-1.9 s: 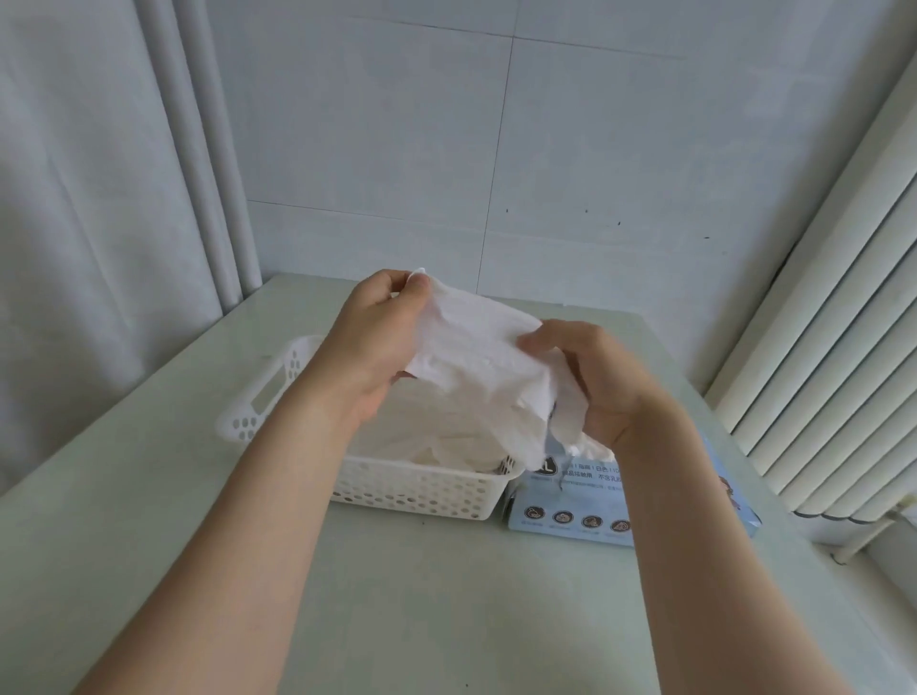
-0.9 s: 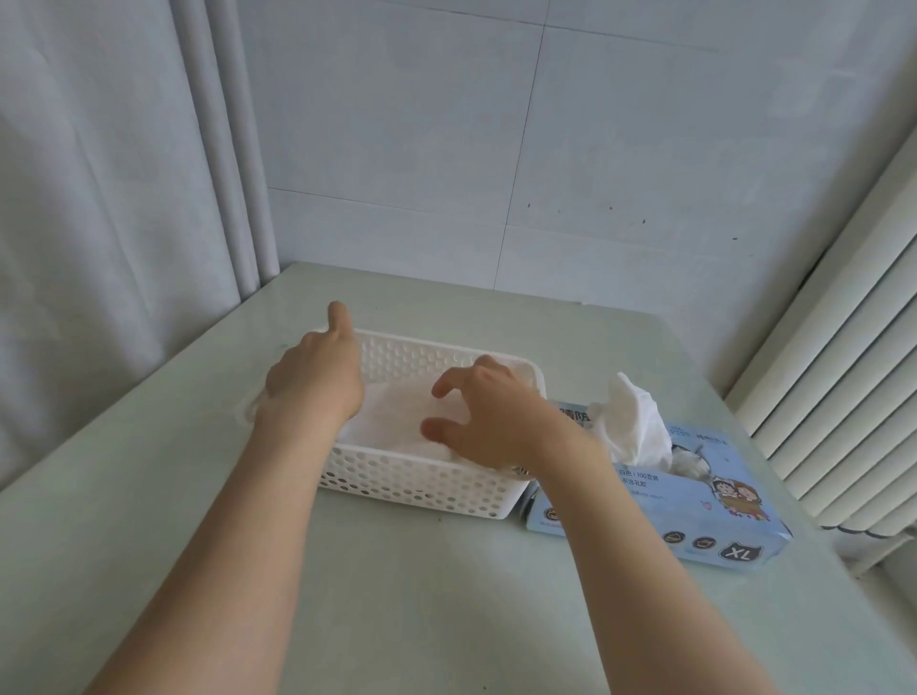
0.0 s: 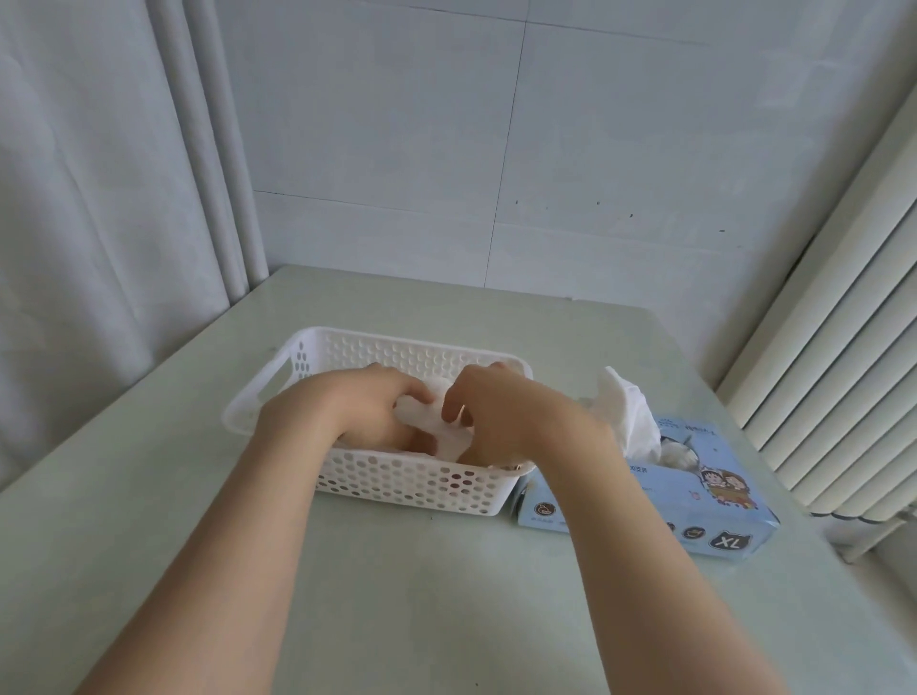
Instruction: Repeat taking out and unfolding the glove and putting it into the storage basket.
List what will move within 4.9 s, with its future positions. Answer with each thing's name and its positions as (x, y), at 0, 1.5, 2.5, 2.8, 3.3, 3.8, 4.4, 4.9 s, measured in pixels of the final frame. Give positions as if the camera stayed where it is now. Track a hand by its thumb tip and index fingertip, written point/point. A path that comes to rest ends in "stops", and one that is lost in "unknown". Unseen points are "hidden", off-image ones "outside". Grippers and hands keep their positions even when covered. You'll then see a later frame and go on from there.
white disposable glove: (433, 418) (460, 425) stops
white disposable glove: (628, 418) (616, 427) (557, 386) (574, 403) (565, 371) (551, 378) (545, 397) (537, 388)
left hand: (443, 442)/(445, 406) (586, 401)/(581, 402) (498, 317)/(502, 321) (569, 367)/(544, 337) (531, 311)/(521, 350) (540, 334)/(542, 354) (530, 356)/(551, 363) (506, 330)/(513, 323)
right hand: (461, 460)/(447, 417) (584, 354)/(590, 364) (598, 453)/(604, 427) (571, 402)/(579, 366) (552, 418)/(558, 374) (601, 423)/(610, 451) (560, 337)/(528, 314) (559, 355)/(570, 351)

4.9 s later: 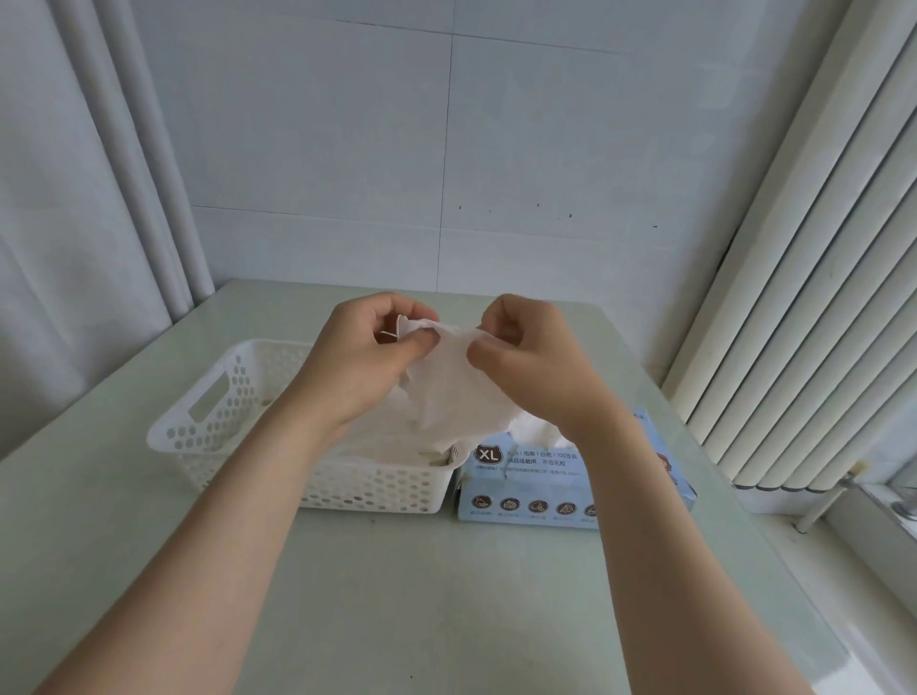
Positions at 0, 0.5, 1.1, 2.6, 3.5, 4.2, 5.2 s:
white disposable glove: (456, 384) (446, 378) (436, 360) (310, 414) (311, 426) stops
white disposable glove: hidden hidden hidden (573, 412) (573, 412) (520, 402) (527, 399)
left hand: (431, 331)/(436, 324) (431, 329)/(421, 320) (366, 257)/(389, 271) (302, 385)/(321, 367) (423, 369)/(445, 366) (499, 413)/(488, 399) (499, 354)/(468, 396)
right hand: (481, 352)/(491, 347) (485, 333)/(490, 341) (475, 341)/(487, 340) (344, 444)/(359, 392) (492, 355)/(476, 346) (541, 388)/(534, 381) (496, 422)/(538, 358)

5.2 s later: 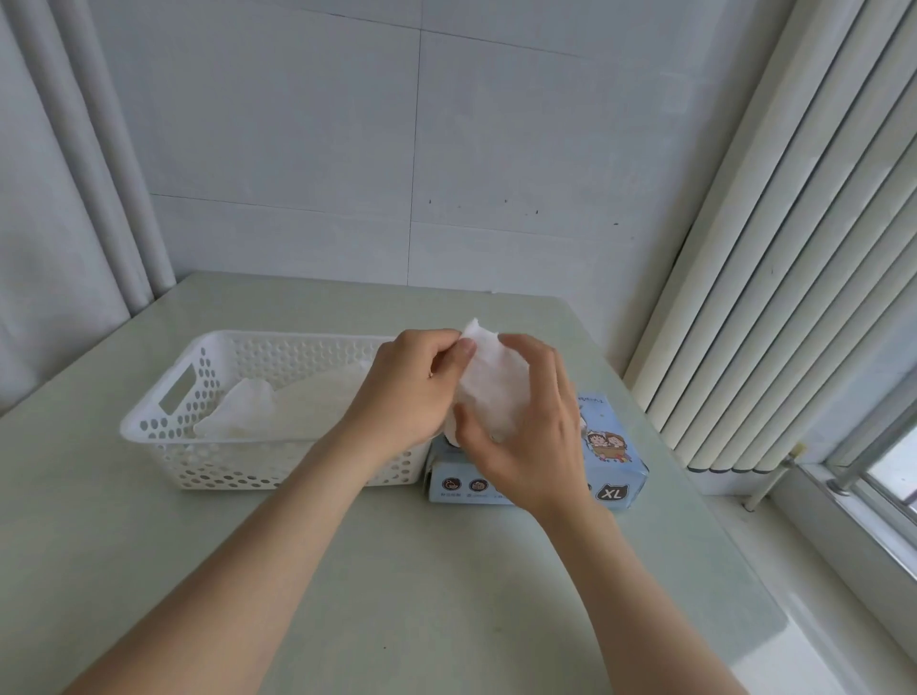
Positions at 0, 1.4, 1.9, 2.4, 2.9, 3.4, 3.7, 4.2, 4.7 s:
white disposable glove: (493, 384) (451, 347) (437, 349) (438, 357) (408, 351) (401, 380) (409, 381) (398, 370) (412, 342)
left hand: (467, 341)/(437, 382) (394, 311)/(397, 317) (389, 307)/(401, 308) (401, 329)/(400, 338) (406, 266)/(425, 300) (395, 297)/(385, 250) (389, 291)/(391, 271) (341, 268)/(355, 285) (331, 273)/(337, 294)
right hand: (465, 406)/(504, 345) (544, 379)/(532, 375) (502, 405)/(534, 452) (559, 353)/(517, 331) (462, 305)/(452, 337) (429, 293)/(400, 280) (411, 278)/(390, 284) (403, 332)/(405, 317) (442, 315)/(428, 322)

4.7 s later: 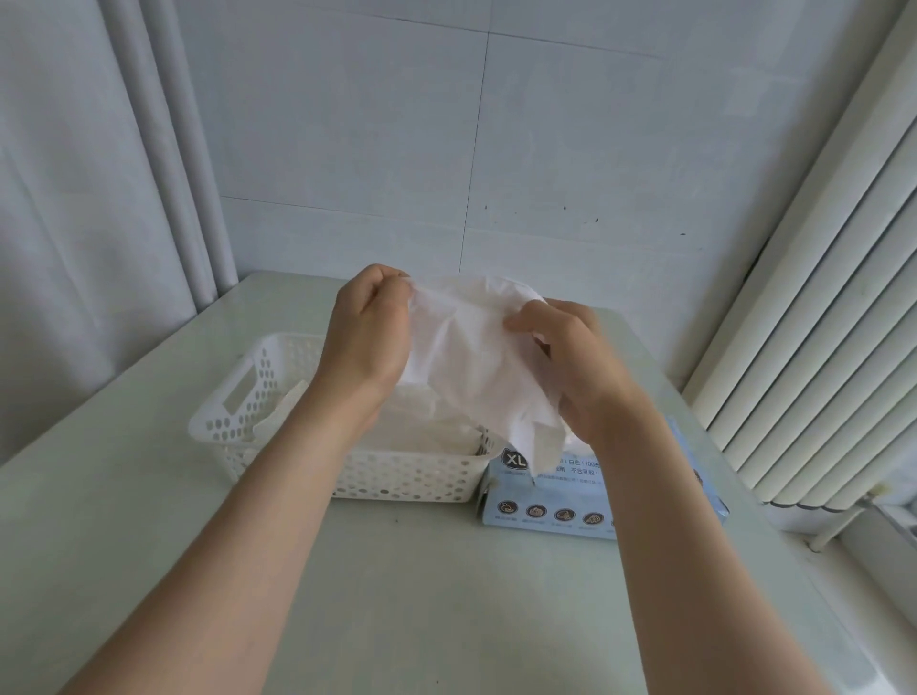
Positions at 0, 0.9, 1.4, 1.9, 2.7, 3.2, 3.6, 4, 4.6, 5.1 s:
white disposable glove: (480, 358) (350, 399) (333, 414) (351, 418) (367, 413) (355, 429) stops
white disposable glove: (573, 436) (573, 436) (573, 436) (573, 436) (573, 436) (573, 436) (564, 440) (598, 439) (561, 386) (540, 394)
left hand: (397, 282)/(403, 304) (316, 365)/(324, 384) (293, 413)/(318, 371) (381, 458)/(397, 396) (371, 462)/(396, 380) (414, 347)/(444, 342) (506, 387)/(537, 375) (531, 413)/(545, 387) (514, 338)/(518, 352) (516, 318)/(510, 364)
right hand: (509, 330)/(494, 337) (407, 365)/(429, 380) (382, 407)/(385, 378) (379, 427)/(389, 407) (436, 389)/(408, 386) (468, 349)/(452, 356) (538, 394)/(550, 399) (566, 377)/(566, 390) (523, 366)/(534, 336) (559, 319)/(541, 339)

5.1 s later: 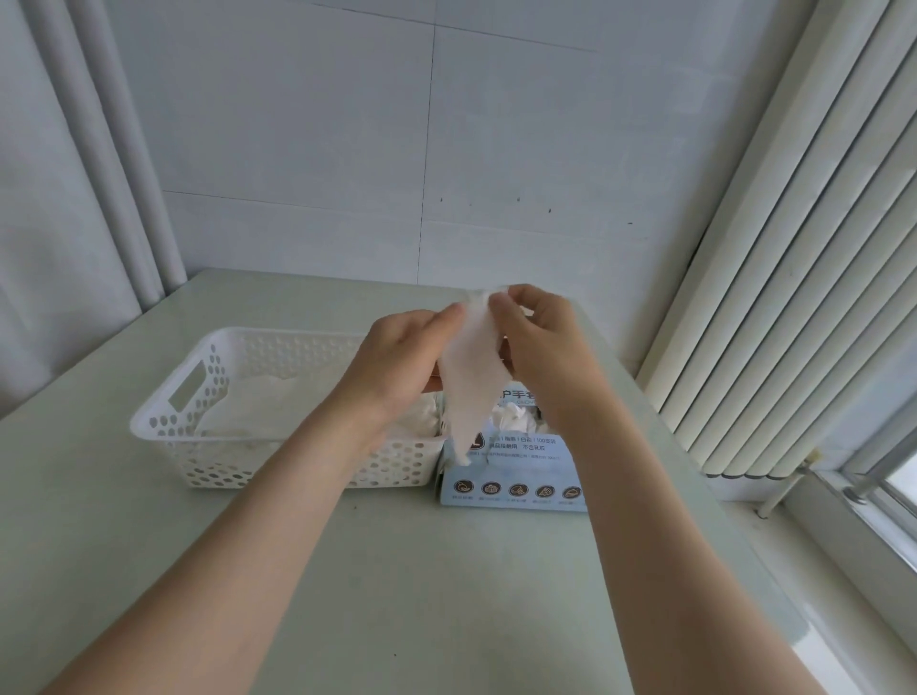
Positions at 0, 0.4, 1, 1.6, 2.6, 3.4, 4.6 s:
white disposable glove: (473, 365) (478, 352) (458, 346) (458, 362) (463, 354) (318, 385) (298, 402)
left hand: (462, 301)/(461, 347) (460, 318)/(453, 316) (416, 353)/(450, 321) (467, 283)/(478, 309) (400, 255)/(391, 313) (268, 312)/(250, 343) (371, 344)/(393, 349)
right hand: (504, 302)/(489, 322) (531, 302)/(524, 307) (481, 336)/(470, 331) (474, 303)/(473, 304) (507, 291)/(481, 297) (332, 333)/(348, 337) (391, 342)/(394, 350)

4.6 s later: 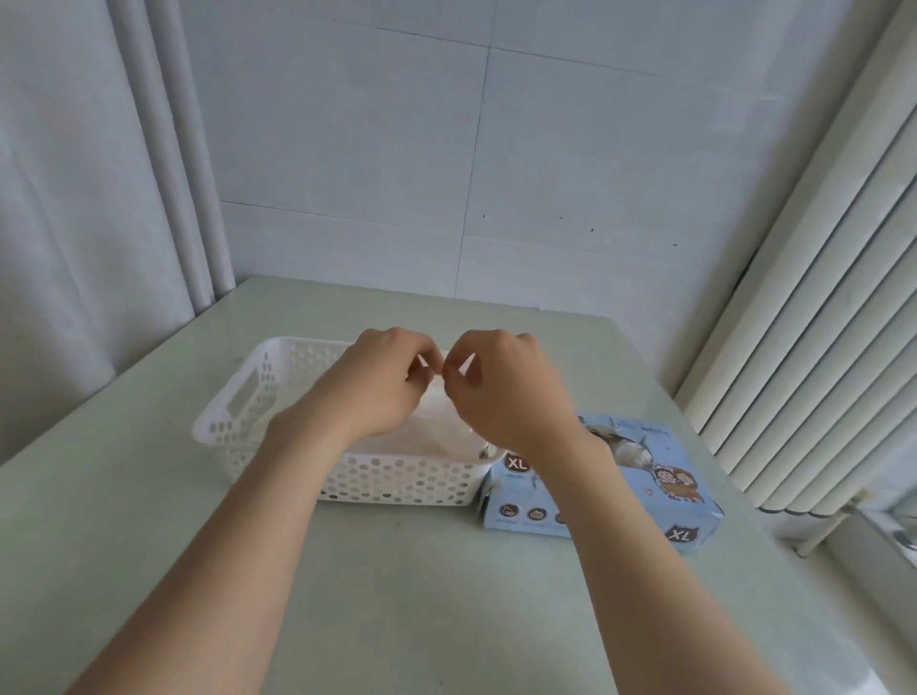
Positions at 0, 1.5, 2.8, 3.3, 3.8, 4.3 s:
white disposable glove: hidden (579, 425) (538, 385) (532, 373) (546, 400) (547, 399)
white disposable glove: hidden hidden (573, 422) (573, 412) (610, 405) (658, 413)
left hand: (423, 361)/(443, 366) (549, 454)/(550, 433) (521, 364)/(500, 397) (505, 347)/(492, 378) (492, 357)/(490, 381) (500, 360)/(505, 382)
right hand: (445, 361)/(445, 368) (604, 379)/(595, 394) (553, 439)/(559, 398) (552, 439)/(567, 400) (623, 401)/(596, 382) (709, 400)/(675, 366)

